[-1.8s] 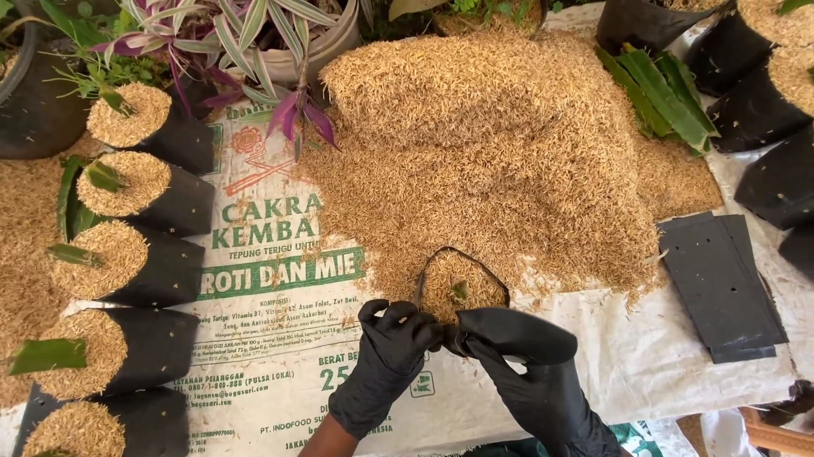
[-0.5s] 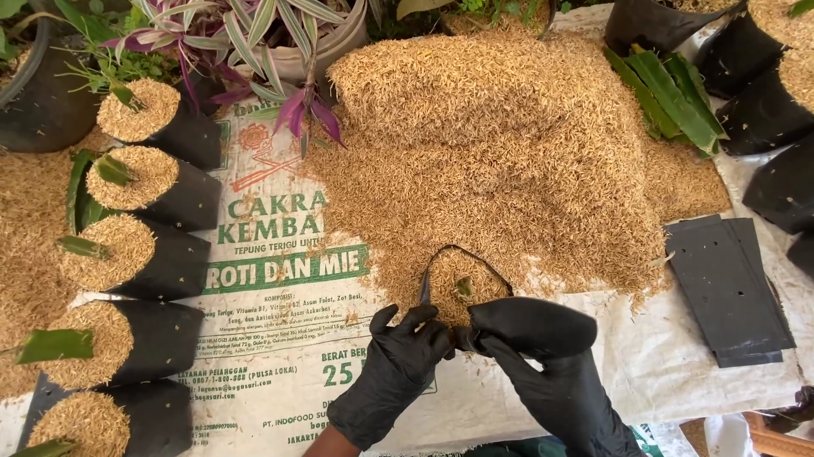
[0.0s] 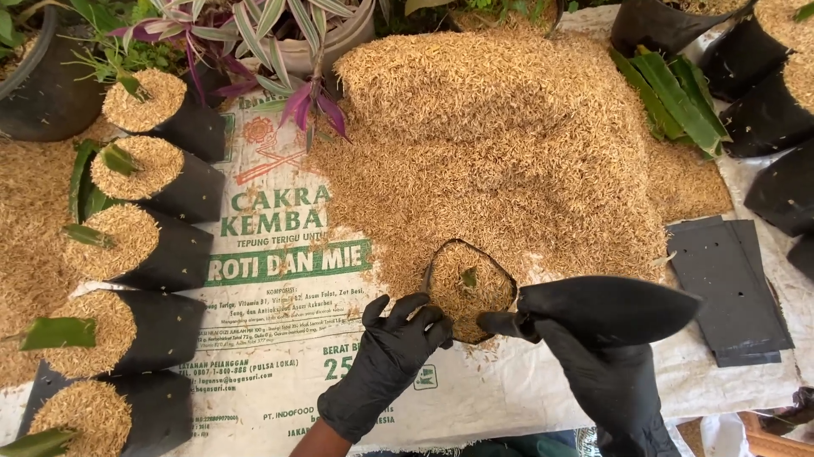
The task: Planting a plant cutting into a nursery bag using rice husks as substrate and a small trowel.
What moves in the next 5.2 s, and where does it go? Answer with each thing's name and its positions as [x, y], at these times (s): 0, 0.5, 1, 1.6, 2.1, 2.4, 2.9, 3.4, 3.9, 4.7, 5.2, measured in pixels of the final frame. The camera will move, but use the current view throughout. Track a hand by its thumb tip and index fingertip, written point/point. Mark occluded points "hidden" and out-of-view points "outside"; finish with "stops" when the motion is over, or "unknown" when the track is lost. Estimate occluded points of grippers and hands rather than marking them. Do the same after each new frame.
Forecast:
small black trowel: [585, 314] [592, 311] [618, 306] [520, 197] [534, 194] [501, 193] [486, 201] [496, 195] [460, 219] [476, 226] [449, 245]
left hand: [432, 340]/[443, 335] [427, 329]/[442, 320] [429, 293]/[422, 273] [445, 248]/[455, 227] [440, 251]/[443, 224] [442, 251]/[423, 261] [439, 251]/[433, 257] [431, 266]/[427, 276] [422, 265]/[432, 276] [425, 299]/[424, 299] [427, 296]/[427, 307]
right hand: [537, 327]/[538, 308] [541, 323]/[538, 307] [558, 314]/[562, 297] [483, 229]/[490, 208] [492, 225]/[498, 203] [472, 221]/[475, 205] [474, 235]/[468, 225] [469, 230]/[467, 211] [453, 243]/[444, 229] [472, 253]/[468, 245] [443, 272]/[436, 258]

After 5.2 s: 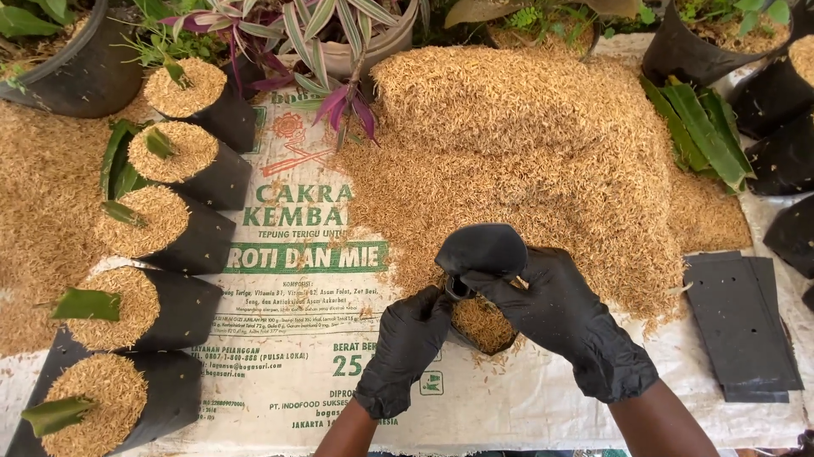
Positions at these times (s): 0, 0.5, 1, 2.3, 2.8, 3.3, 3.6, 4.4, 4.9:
small black trowel: [478, 256] [523, 288] [497, 314] [554, 345] [548, 339] [546, 355] [618, 337] [619, 299] [649, 291]
left hand: [446, 304]/[445, 314] [443, 317]/[445, 320] [441, 315]/[434, 333] [441, 336]/[455, 328] [440, 338]/[456, 332] [442, 340]/[448, 350] [481, 353]/[483, 342] [525, 335]/[528, 313] [478, 310]/[469, 315]
right hand: [470, 283]/[464, 268] [504, 297]/[495, 277] [483, 321]/[474, 293] [547, 353]/[553, 341] [537, 353]/[535, 331] [541, 365]/[535, 335] [599, 340]/[595, 328] [603, 306]/[612, 311] [639, 294]/[649, 291]

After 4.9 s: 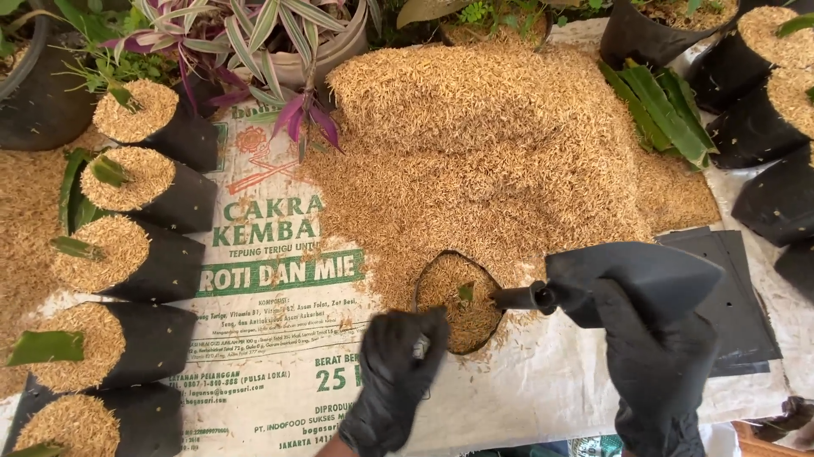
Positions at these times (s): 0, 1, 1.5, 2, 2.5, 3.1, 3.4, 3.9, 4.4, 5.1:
small black trowel: [610, 282] [512, 255] [523, 229] [535, 228] [491, 221] [508, 218] [469, 236] [475, 230] [428, 279] [443, 314]
left hand: [445, 315]/[436, 322] [466, 258]/[465, 259] [451, 263]/[451, 256] [436, 265]/[430, 258] [428, 258]/[446, 251] [424, 283]/[411, 291] [417, 270]/[421, 287] [423, 297]/[402, 316] [416, 306]/[417, 317] [409, 316]/[412, 328]
right hand: [600, 286]/[611, 282] [501, 267]/[499, 250] [496, 242]/[503, 240] [505, 233]/[506, 232] [484, 233]/[480, 236] [500, 225]/[500, 220] [454, 243]/[443, 237] [463, 252]/[457, 242] [415, 299]/[405, 266] [429, 331]/[418, 293]

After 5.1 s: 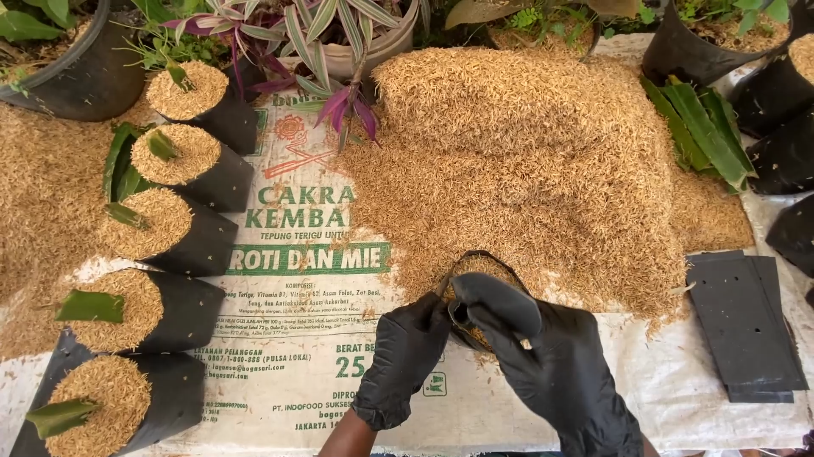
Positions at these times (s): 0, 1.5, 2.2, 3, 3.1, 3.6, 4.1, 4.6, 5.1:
small black trowel: [491, 302] [604, 332] [602, 258] [565, 246] [593, 246] [567, 253] [581, 282] [621, 310] [611, 320]
left hand: [441, 306]/[443, 318] [473, 347]/[470, 329] [455, 287]/[463, 248] [472, 267]/[477, 238] [480, 257]/[493, 239] [494, 259]/[492, 264] [503, 259]/[492, 267] [484, 264]/[485, 251] [480, 282]/[486, 252]
right hand: [475, 317]/[467, 279] [598, 343]/[601, 336] [594, 267]/[593, 273] [561, 256]/[562, 243] [570, 257]/[569, 241] [550, 259]/[540, 242] [567, 289]/[561, 270] [607, 318]/[607, 312] [575, 335]/[584, 333]

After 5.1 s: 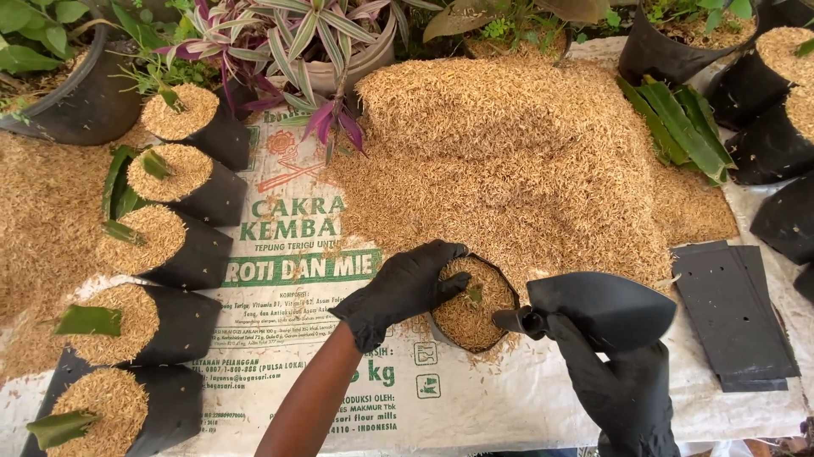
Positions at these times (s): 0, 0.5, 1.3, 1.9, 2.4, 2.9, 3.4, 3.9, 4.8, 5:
small black trowel: [588, 312] [586, 308] [611, 281] [601, 277] [618, 334] [586, 276] [578, 281] [555, 274] [578, 253] [583, 294]
left hand: [463, 282]/[467, 254] [456, 289]/[461, 259] [463, 352]/[458, 311] [460, 351]/[460, 340] [468, 352]/[465, 338] [439, 351]/[405, 301] [468, 350]/[417, 302] [472, 329]/[421, 286] [461, 336]/[413, 294] [462, 334]/[419, 292]
right hand: [554, 328]/[563, 326] [535, 329]/[530, 317] [602, 287]/[575, 279] [616, 315]/[593, 325] [654, 362]/[644, 345] [603, 286]/[612, 280] [598, 298]/[606, 287] [583, 287]/[587, 268] [605, 293]/[614, 275] [621, 324]/[617, 316]

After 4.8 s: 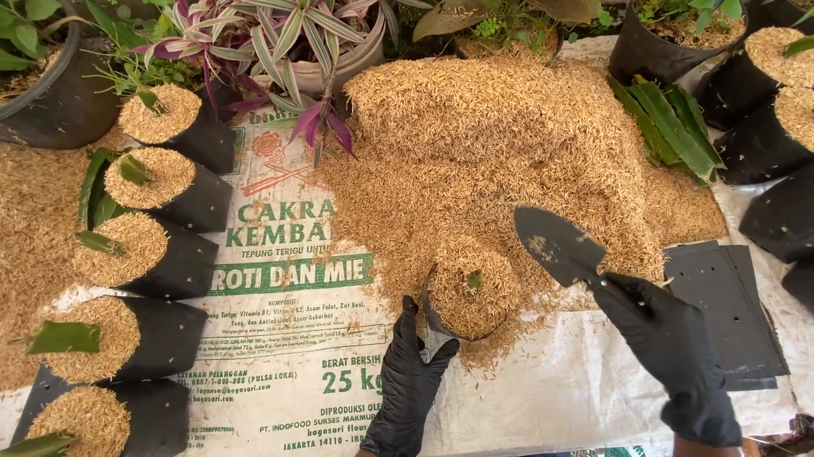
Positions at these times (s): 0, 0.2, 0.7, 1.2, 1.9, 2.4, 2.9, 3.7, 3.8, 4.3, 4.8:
small black trowel: [572, 258] [578, 298] [566, 297] [550, 277] [610, 306] [524, 342] [481, 340] [529, 352] [529, 349] [545, 345] [560, 320]
left hand: [456, 343]/[406, 301] [456, 341]/[412, 299] [458, 339]/[416, 298] [457, 338]/[418, 298] [458, 338]/[421, 298] [408, 345]/[386, 316] [388, 344]/[377, 316] [455, 326]/[448, 271] [451, 323]/[447, 270] [463, 333]/[450, 272] [474, 317]/[462, 260]
right hand: [600, 298]/[609, 280] [616, 330]/[612, 321] [597, 316]/[589, 312] [550, 292]/[552, 278] [636, 345]/[636, 321] [571, 383]/[557, 345] [539, 366]/[522, 364] [585, 399]/[577, 357] [583, 396]/[575, 356] [598, 395]/[589, 350] [609, 370]/[607, 336]

